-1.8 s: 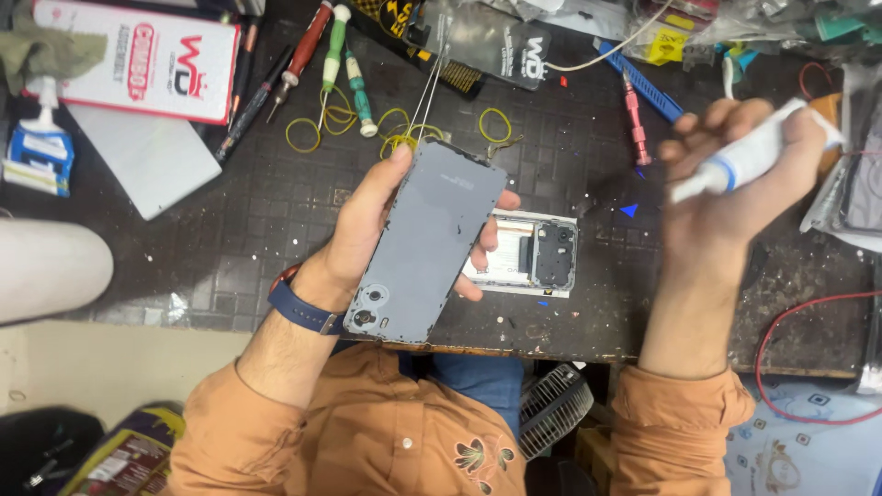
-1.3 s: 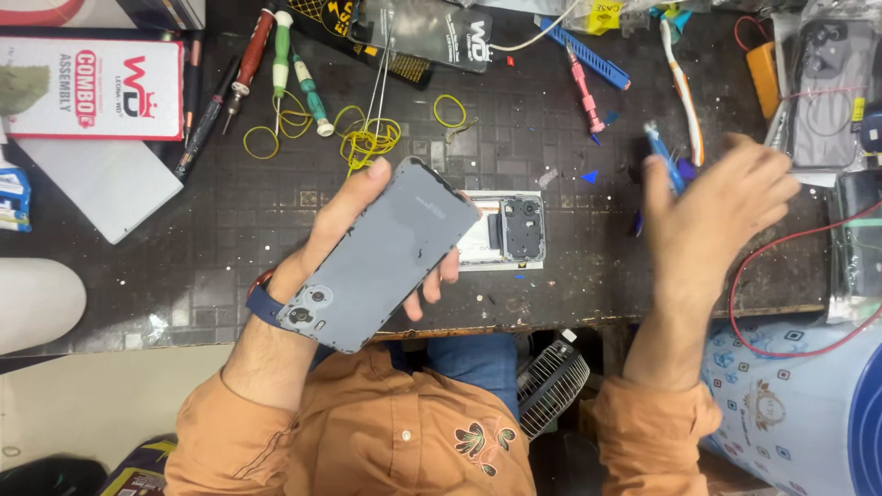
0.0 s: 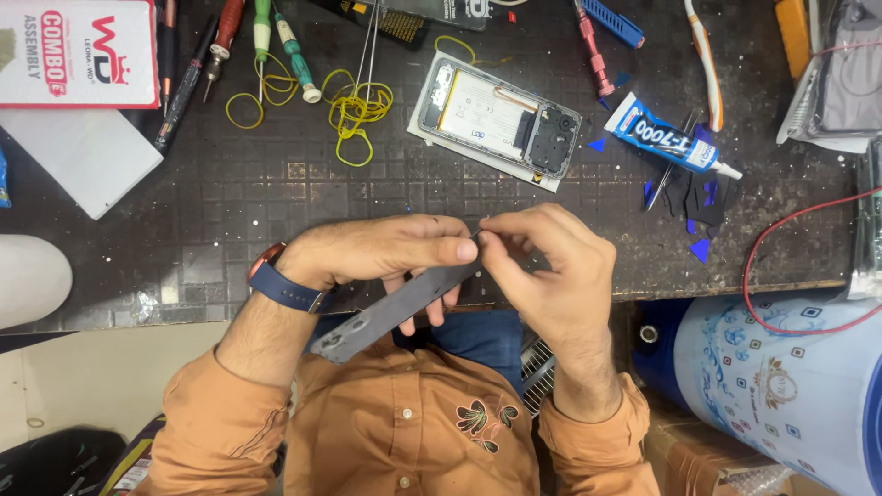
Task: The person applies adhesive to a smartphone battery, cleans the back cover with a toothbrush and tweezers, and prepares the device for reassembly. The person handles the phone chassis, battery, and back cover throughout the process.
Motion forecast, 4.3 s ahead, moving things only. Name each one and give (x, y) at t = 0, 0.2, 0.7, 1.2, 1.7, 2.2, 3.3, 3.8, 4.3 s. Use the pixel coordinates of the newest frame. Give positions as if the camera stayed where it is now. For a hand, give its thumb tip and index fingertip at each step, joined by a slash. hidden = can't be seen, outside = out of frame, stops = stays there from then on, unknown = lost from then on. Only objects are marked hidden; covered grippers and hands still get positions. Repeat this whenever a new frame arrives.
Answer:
gray phone back cover: (400, 304) (399, 300) (400, 303) (405, 290) (404, 278) (417, 279) (450, 253) stops
left hand: (469, 244)/(466, 272) (471, 247)/(466, 269) (474, 248)/(468, 267) (466, 222)/(474, 255) (462, 208)/(476, 257) (473, 235)/(477, 261) (446, 244)/(459, 207) (448, 254)/(466, 211) (448, 252)/(461, 210)
right hand: (486, 234)/(491, 221) (487, 234)/(491, 222) (488, 231)/(497, 227) (505, 232)/(513, 231) (504, 228)/(508, 209) (505, 225)/(510, 216) (555, 295)/(548, 292) (516, 233)/(525, 228) (552, 247)/(545, 254)

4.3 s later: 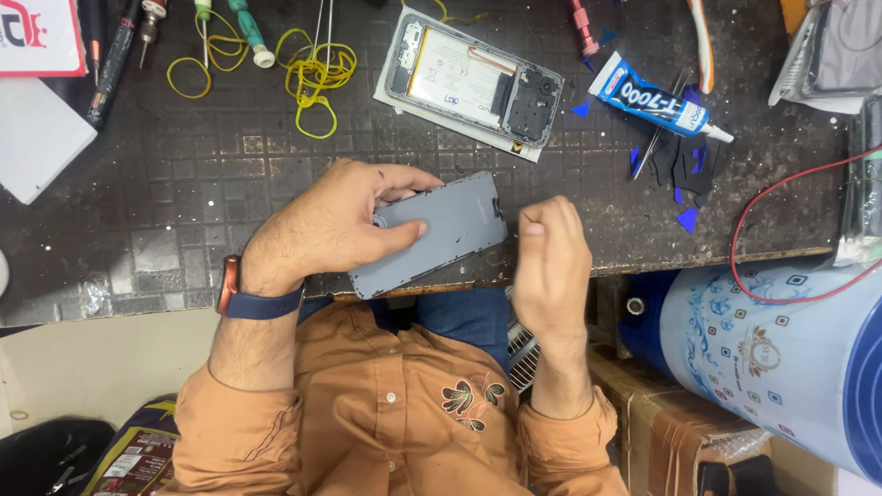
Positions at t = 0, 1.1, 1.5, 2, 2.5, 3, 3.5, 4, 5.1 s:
gray phone back cover: (423, 236) (424, 231) (423, 232) (427, 226) (425, 223) (431, 227) (431, 204) stops
metal tweezers: (657, 132) (657, 132) (657, 132) (657, 132) (670, 160) (643, 257) (575, 304) (540, 290) (536, 285)
left hand: (423, 229)/(436, 184) (421, 223)/(437, 178) (422, 225)/(439, 183) (420, 223)/(437, 179) (424, 223)/(436, 174) (434, 213)/(441, 179) (466, 231)/(472, 192) (474, 238)/(484, 202) (475, 233)/(484, 199)
right hand: (534, 222)/(526, 229) (512, 236)/(516, 241) (540, 237)/(534, 246) (633, 165)/(657, 162) (669, 199)/(680, 209) (614, 297)/(619, 257) (532, 266)/(549, 258) (525, 258)/(530, 265) (523, 249)/(525, 259)

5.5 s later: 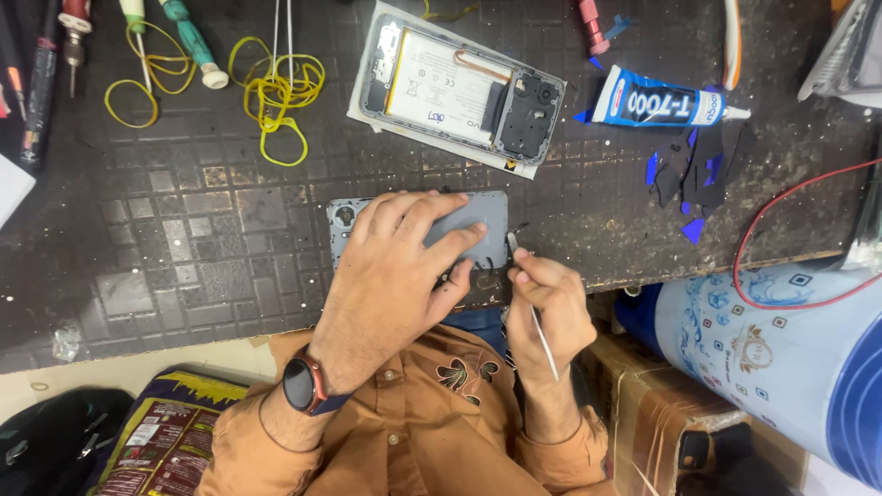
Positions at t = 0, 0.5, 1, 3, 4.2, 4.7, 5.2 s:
metal tweezers: (533, 310) (504, 286) (510, 292) hidden (748, 189) stops
white and orange toothbrush: (732, 19) (732, 19) (732, 19) hidden (544, 305) (549, 318) (547, 321)
left hand: (465, 265)/(475, 229) (462, 267)/(473, 229) (461, 266)/(473, 229) (462, 278)/(464, 234) (443, 281)/(467, 227) stops
right hand: (519, 268)/(525, 281) (526, 282)/(509, 237) (499, 248)/(511, 239) (823, 31)/(835, 16) (537, 328)/(524, 274) (541, 345)/(525, 283) (544, 338)/(529, 281)

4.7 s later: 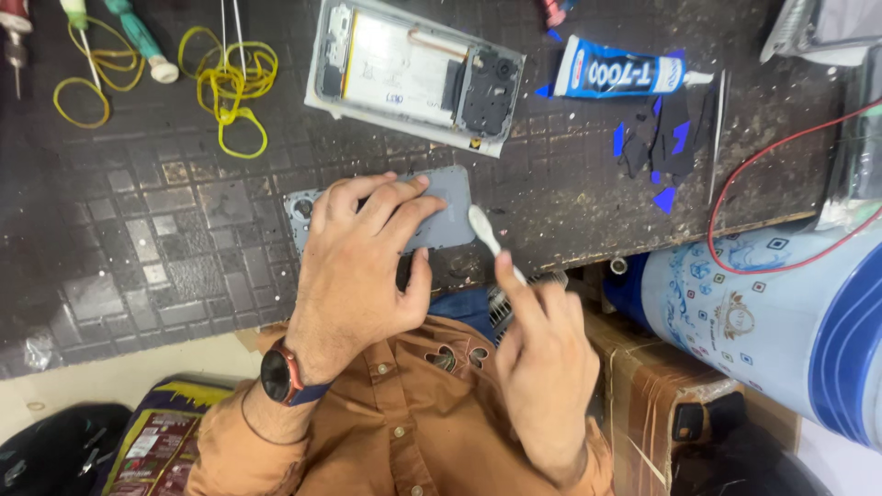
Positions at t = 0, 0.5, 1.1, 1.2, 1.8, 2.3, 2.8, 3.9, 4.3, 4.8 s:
gray phone back cover: (380, 218) (379, 218) (383, 218) (378, 217) (382, 216) (378, 219) (380, 220) (367, 240) (373, 246) (378, 242)
white and orange toothbrush: (522, 282) (521, 284) (517, 276) (514, 291) (515, 259) (518, 282) (523, 303) (505, 319) (493, 318) (487, 318)
left hand: (417, 257)/(433, 202) (416, 258)/(433, 203) (417, 257)/(432, 203) (417, 255)/(431, 201) (417, 258)/(429, 202) (416, 255)/(430, 201) (416, 257)/(428, 203) (365, 251)/(326, 239) (382, 276)/(327, 282) (405, 251)/(369, 199)
right hand: (523, 316)/(502, 255) (526, 309)/(506, 251) (525, 307)/(508, 250) (527, 313)/(508, 254) (529, 290)/(510, 235) (534, 304)/(509, 251) (535, 329)/(510, 267) (508, 326)/(502, 289) (497, 337)/(474, 290) (491, 335)/(461, 296)

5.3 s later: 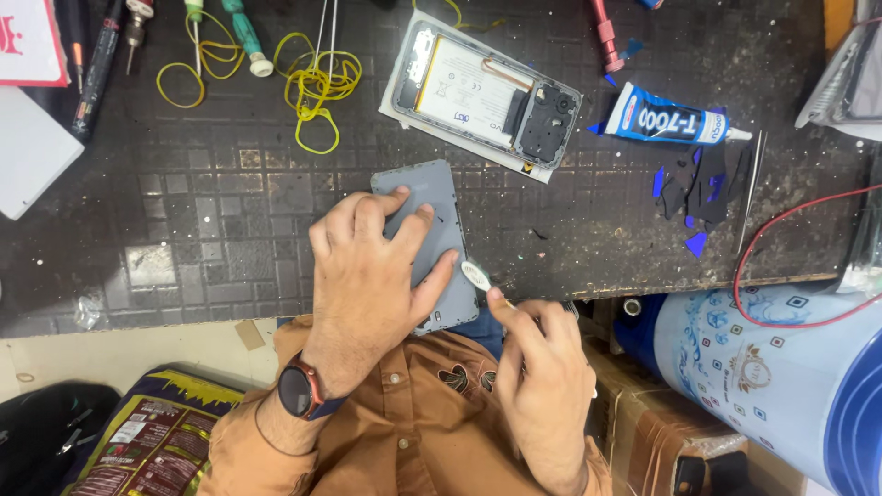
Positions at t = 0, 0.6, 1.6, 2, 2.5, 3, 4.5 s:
white and orange toothbrush: (522, 321) (521, 316) (523, 313) (518, 311) (521, 337) (518, 310) (504, 278)
right hand: (515, 332)/(495, 296) (514, 325)/(497, 288) (517, 321)/(497, 287) (514, 323)/(495, 286) (512, 336)/(495, 298) (515, 325)/(498, 287) (494, 274)/(471, 232)

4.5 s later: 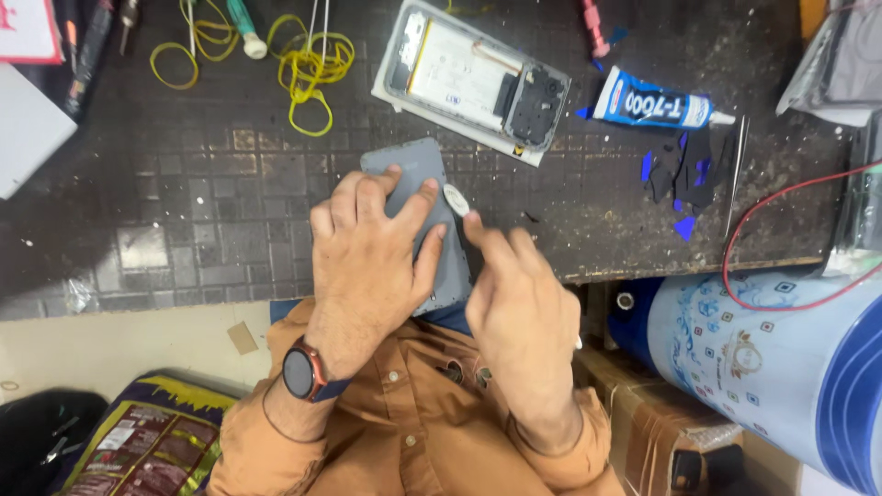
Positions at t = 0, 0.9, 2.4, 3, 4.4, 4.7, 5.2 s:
white and orange toothbrush: (504, 258) (504, 248) (504, 272) (495, 241) (553, 291) (587, 283) (570, 279)
left hand: (441, 231)/(431, 182) (442, 232)/(432, 183) (442, 232)/(430, 181) (440, 231)/(428, 178) (440, 240)/(445, 183) (437, 243)/(447, 173) (428, 239)/(437, 170)
right hand: (494, 255)/(472, 214) (492, 252)/(472, 212) (488, 267)/(470, 225) (483, 254)/(465, 203) (538, 290)/(533, 248) (578, 274)/(584, 243) (507, 266)/(482, 229)

